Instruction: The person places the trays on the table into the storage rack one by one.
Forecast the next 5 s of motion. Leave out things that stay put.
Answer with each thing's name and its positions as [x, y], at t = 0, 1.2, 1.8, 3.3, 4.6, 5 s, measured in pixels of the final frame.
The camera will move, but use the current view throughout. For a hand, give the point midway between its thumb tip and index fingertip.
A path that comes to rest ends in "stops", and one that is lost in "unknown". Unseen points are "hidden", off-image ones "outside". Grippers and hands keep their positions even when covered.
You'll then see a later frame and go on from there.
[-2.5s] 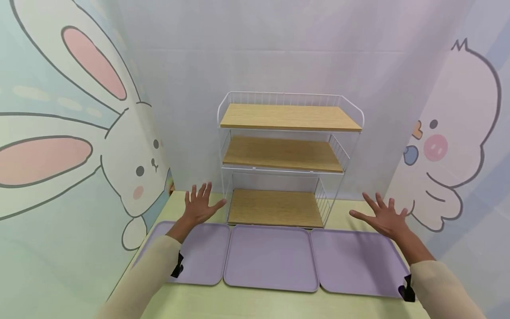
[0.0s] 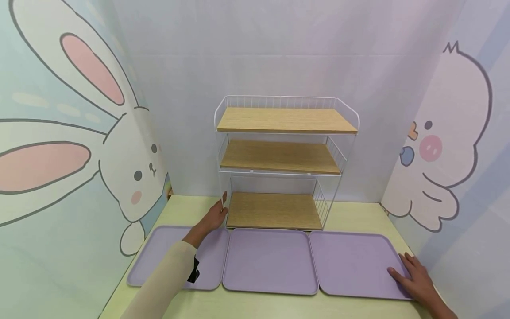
purple plastic tray: [359, 264] [361, 262] [360, 260] [306, 254] [276, 230] [275, 224]
right hand: [402, 266] [404, 255] [402, 257] [345, 249] [313, 229] [311, 223]

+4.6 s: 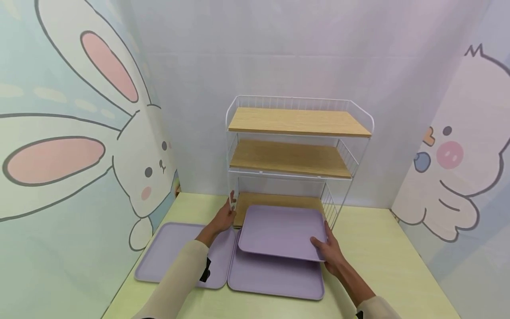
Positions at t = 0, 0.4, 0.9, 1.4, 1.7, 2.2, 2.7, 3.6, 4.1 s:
purple plastic tray: [283, 232] [283, 226] [279, 210] stops
purple plastic tray: [276, 269] [276, 269] [276, 269] [276, 269] [276, 269] [276, 269] [276, 269] [278, 257] [282, 257]
right hand: [322, 233] [319, 227] [314, 216] [311, 217] [312, 218] [318, 228] [326, 254] [321, 266] [318, 267]

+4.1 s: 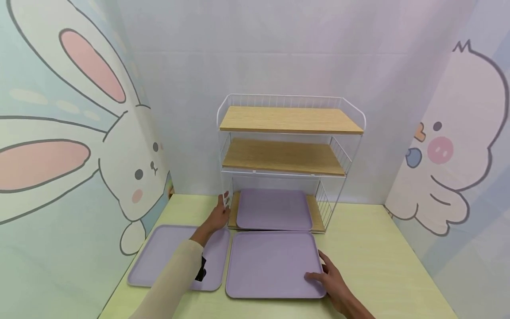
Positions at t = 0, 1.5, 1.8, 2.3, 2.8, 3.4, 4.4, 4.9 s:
purple plastic tray: [275, 264] [287, 225] [287, 210] [282, 209] [286, 188] [284, 169] [282, 163] [282, 156]
right hand: [314, 266] [335, 232] [337, 217] [334, 214] [335, 194] [330, 175] [322, 175] [324, 168]

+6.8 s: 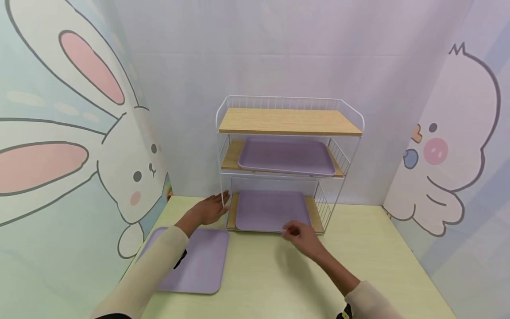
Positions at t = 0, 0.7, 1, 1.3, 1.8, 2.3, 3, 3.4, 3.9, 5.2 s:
purple plastic tray: [190, 261] [190, 261] [190, 261] [190, 261] [188, 265] [201, 268] [244, 267] [262, 268] [277, 269] [280, 269]
right hand: [284, 233] [232, 274] [227, 277] [226, 277] [225, 278] [244, 279] [286, 279] [303, 281] [319, 278] [314, 258]

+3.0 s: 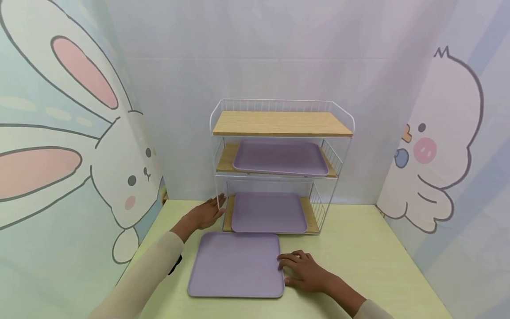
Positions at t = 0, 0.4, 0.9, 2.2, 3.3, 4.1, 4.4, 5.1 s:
purple plastic tray: [237, 264] [254, 265] [269, 265] [271, 268] [271, 270] [272, 269] [271, 268] [273, 260]
right hand: [282, 280] [299, 281] [314, 278] [310, 258] [309, 257] [308, 269] [308, 271] [313, 264]

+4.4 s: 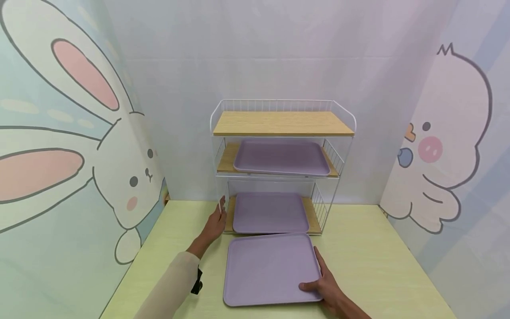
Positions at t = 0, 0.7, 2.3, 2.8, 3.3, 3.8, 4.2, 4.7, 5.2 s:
purple plastic tray: [273, 269] [274, 261] [282, 208] [281, 207] [281, 172] [290, 141] [288, 131] [289, 131] [284, 125]
right hand: [310, 272] [315, 265] [333, 210] [332, 205] [337, 171] [337, 140] [335, 126] [334, 130] [328, 130]

